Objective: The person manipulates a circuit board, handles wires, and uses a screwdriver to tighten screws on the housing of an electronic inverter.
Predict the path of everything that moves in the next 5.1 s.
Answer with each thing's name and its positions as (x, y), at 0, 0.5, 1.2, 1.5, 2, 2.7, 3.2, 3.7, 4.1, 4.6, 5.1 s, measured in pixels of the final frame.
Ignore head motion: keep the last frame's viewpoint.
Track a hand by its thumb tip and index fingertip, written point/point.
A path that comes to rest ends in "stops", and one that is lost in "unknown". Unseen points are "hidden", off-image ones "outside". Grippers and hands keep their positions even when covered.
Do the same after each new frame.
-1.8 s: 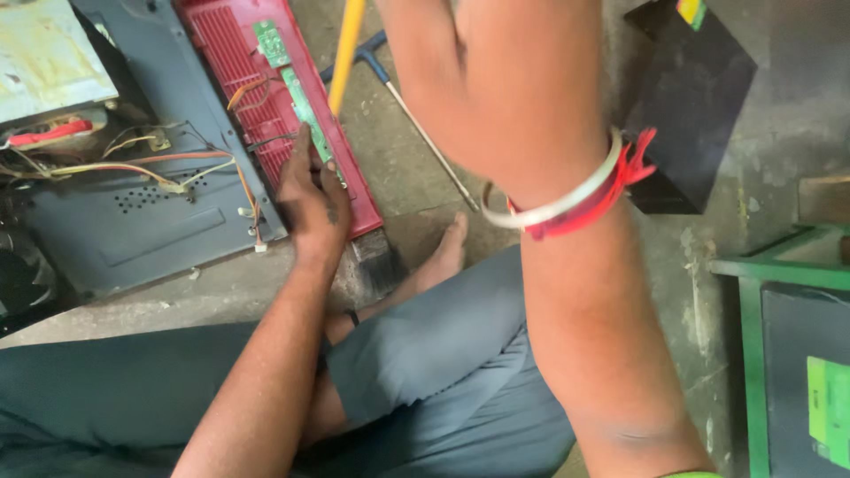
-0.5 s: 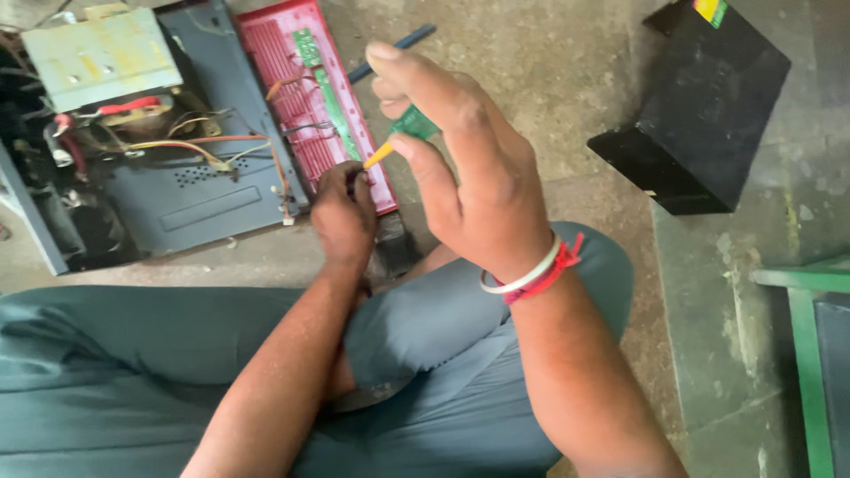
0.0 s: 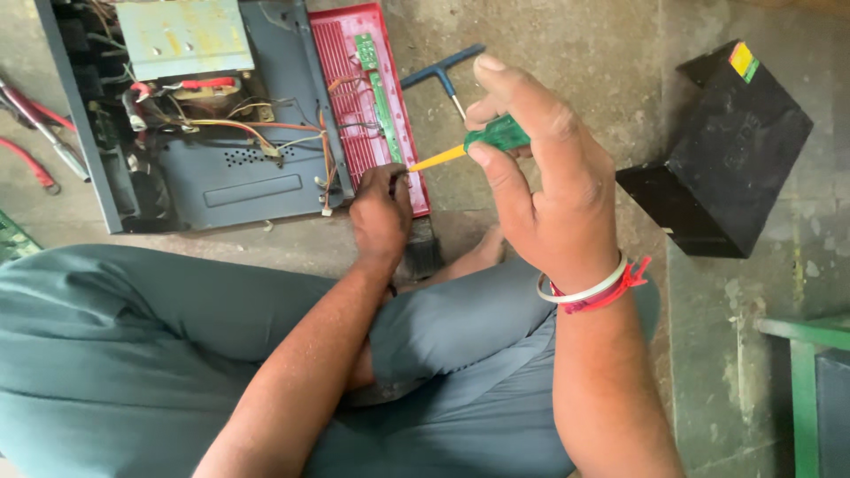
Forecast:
green-handled screwdriver with yellow shaft: (462, 150) (473, 94) (464, 119) (469, 115) (452, 128) (443, 121) (441, 118) (440, 113) (438, 121) (457, 116) (459, 124)
left hand: (402, 177)/(400, 167) (400, 173)/(389, 148) (395, 175)/(393, 149) (396, 176)/(398, 152) (398, 174)/(394, 149) (400, 173)/(393, 154) (401, 174)/(396, 159) (398, 176)/(390, 158) (400, 177)/(384, 146) stops
right hand: (471, 138)/(496, 72) (504, 25)/outside (495, 94)/outside (502, 82)/(505, 6) (481, 98)/(496, 31) (461, 64)/(466, 4) (467, 79)/outside (470, 76)/outside (476, 78)/outside (476, 70)/outside (481, 91)/(487, 19)

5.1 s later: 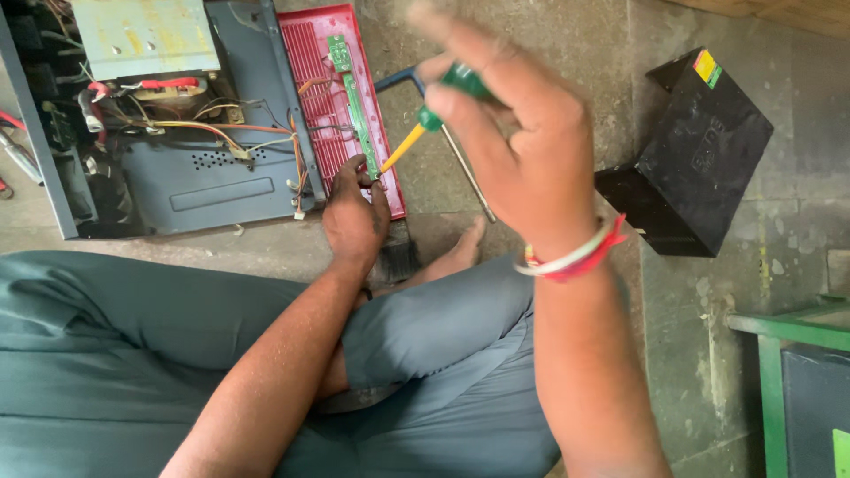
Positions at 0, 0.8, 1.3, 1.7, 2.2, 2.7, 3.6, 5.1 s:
green-handled screwdriver with yellow shaft: (418, 130) (413, 126) (427, 128) (411, 131) (400, 145) (404, 148) (397, 131) (502, 184)
red front panel with narrow green circuit board: (341, 112) (341, 112) (341, 112) (341, 112) (341, 112) (341, 112) (341, 112) (359, 113)
bundle of thin orange and grey wires: (296, 151) (296, 151) (296, 151) (296, 151) (296, 151) (296, 151) (296, 151) (316, 125)
left hand: (374, 186)/(361, 156) (366, 185)/(362, 157) (368, 187)/(361, 156) (367, 191)/(362, 151) (367, 190)/(361, 153) (367, 190)/(364, 152) (369, 197)/(366, 154) (304, 141)/(299, 144)
right hand: (439, 98)/(442, 25) (432, 85)/(418, 21) (446, 89)/(445, 31) (419, 92)/(399, 26) (396, 114)/(371, 49) (410, 120)/(388, 73) (389, 72)/(391, 16) (380, 139)/(395, 130)

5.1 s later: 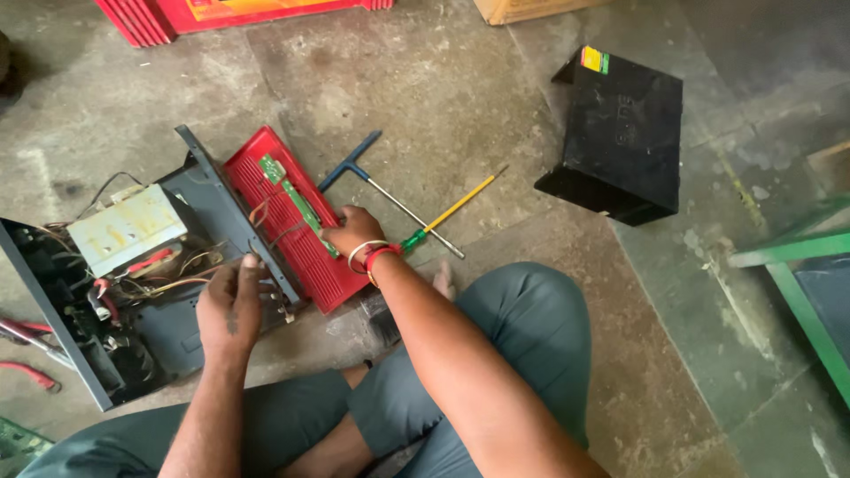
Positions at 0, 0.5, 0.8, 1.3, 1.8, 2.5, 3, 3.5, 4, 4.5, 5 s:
red front panel with narrow green circuit board: (297, 219) (287, 217) (293, 220) (300, 232) (298, 233) (301, 222) (308, 217) (297, 236) (283, 223) (268, 226) (267, 226)
bundle of thin orange and grey wires: (260, 247) (244, 244) (214, 260) (176, 270) (171, 269) (157, 264) (153, 267) (224, 244) (239, 224) (224, 217) (225, 215)
left hand: (254, 264)/(254, 266) (283, 263)/(255, 265) (268, 266)/(241, 264) (245, 270)/(234, 273) (240, 270)/(230, 275) (238, 271)/(225, 276) (236, 271)/(225, 282) (261, 263)/(241, 256) (236, 257)/(225, 252) (213, 257)/(206, 258) (209, 257)/(206, 256)
right hand: (322, 232)/(334, 219) (311, 227)/(322, 212) (313, 233)/(318, 217) (321, 235)/(318, 217) (316, 244)/(313, 222) (317, 235)/(314, 221) (328, 229)/(323, 212) (320, 232)/(313, 206) (312, 232)/(323, 195) (297, 229)/(309, 194) (297, 229)/(310, 198)

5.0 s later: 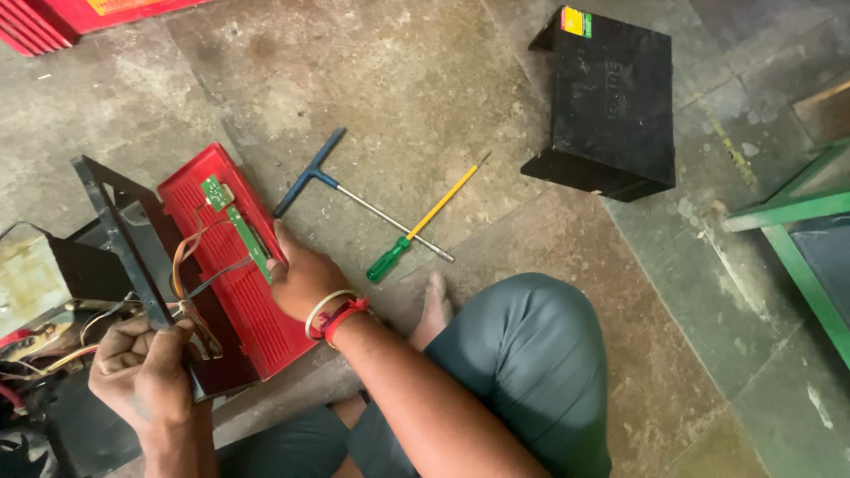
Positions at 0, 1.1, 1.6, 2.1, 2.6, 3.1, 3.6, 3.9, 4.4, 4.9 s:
red front panel with narrow green circuit board: (240, 262) (243, 261) (240, 258) (243, 262) (234, 264) (238, 269) (230, 260) (223, 245) (188, 244) (186, 239)
bundle of thin orange and grey wires: (178, 279) (182, 277) (181, 275) (185, 277) (180, 280) (182, 299) (120, 317) (132, 308) (152, 289) (150, 289)
left hand: (174, 323)/(170, 324) (187, 318)/(174, 316) (188, 317)/(180, 322) (190, 323)/(178, 320) (190, 318)/(180, 318) (221, 321)/(199, 321) (160, 342)/(174, 339) (178, 331)/(192, 322) (198, 319)/(213, 293) (204, 315)/(211, 288)
right hand: (274, 266)/(283, 223) (275, 265)/(280, 221) (276, 263)/(280, 220) (277, 266)/(282, 222) (270, 269)/(273, 224) (260, 272)/(259, 229) (244, 262)/(242, 225) (233, 271)/(235, 231) (209, 274)/(206, 232) (213, 269)/(211, 227)

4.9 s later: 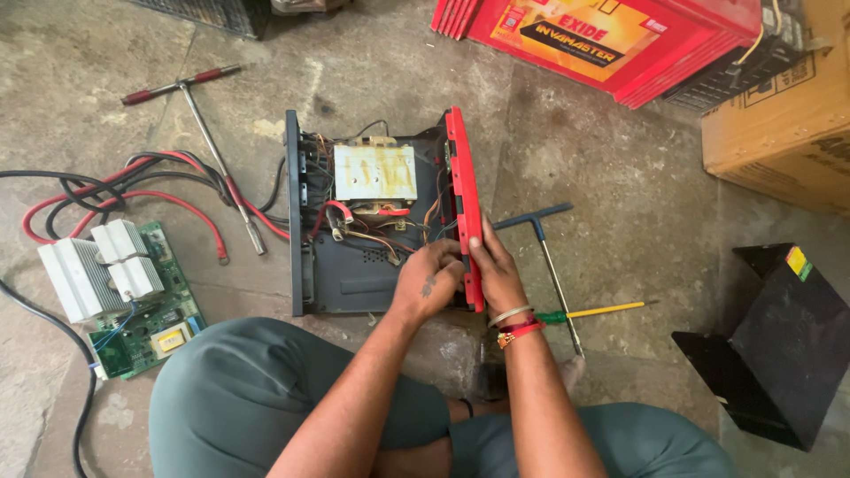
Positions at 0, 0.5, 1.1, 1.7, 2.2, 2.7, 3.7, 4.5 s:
bundle of thin orange and grey wires: (429, 223) (430, 242) (425, 244) (424, 229) stops
left hand: (458, 265)/(464, 251) (456, 280)/(448, 286) (424, 275)/(414, 273) (452, 273)/(457, 276) (459, 274)/(456, 279) (450, 279)/(450, 284) (462, 280)/(457, 291) (459, 284)/(452, 284)
right hand: (473, 240)/(479, 213) (473, 242)/(473, 217) (461, 254)/(467, 225) (467, 249)/(464, 229) (466, 247)/(465, 225) (476, 262)/(477, 239) (595, 252)/(581, 243) (474, 298)/(476, 277)

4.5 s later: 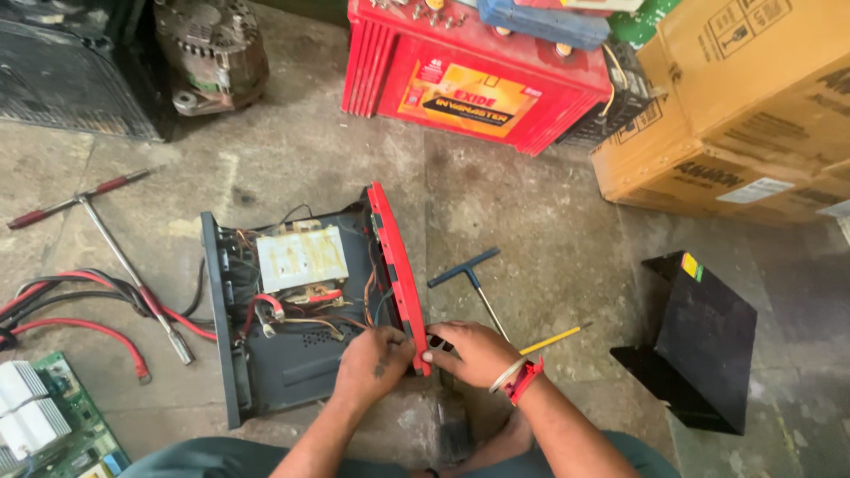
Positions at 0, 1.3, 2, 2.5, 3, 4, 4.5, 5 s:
red front panel with narrow green circuit board: (398, 276) (412, 277) (399, 246) (400, 268) stops
small metal screw: hidden hidden (307, 257) (432, 301) (418, 332) (415, 337) stops
left hand: (411, 344)/(405, 345) (425, 344)/(414, 350) (427, 360)/(415, 346) (410, 339)/(406, 336) stops
right hand: (428, 357)/(426, 335) (467, 434)/(470, 430) (305, 265)/(304, 251) (435, 307)/(433, 300) (431, 333)/(426, 329) (421, 341)/(421, 333) (417, 337)/(422, 327) (498, 358)/(493, 345)

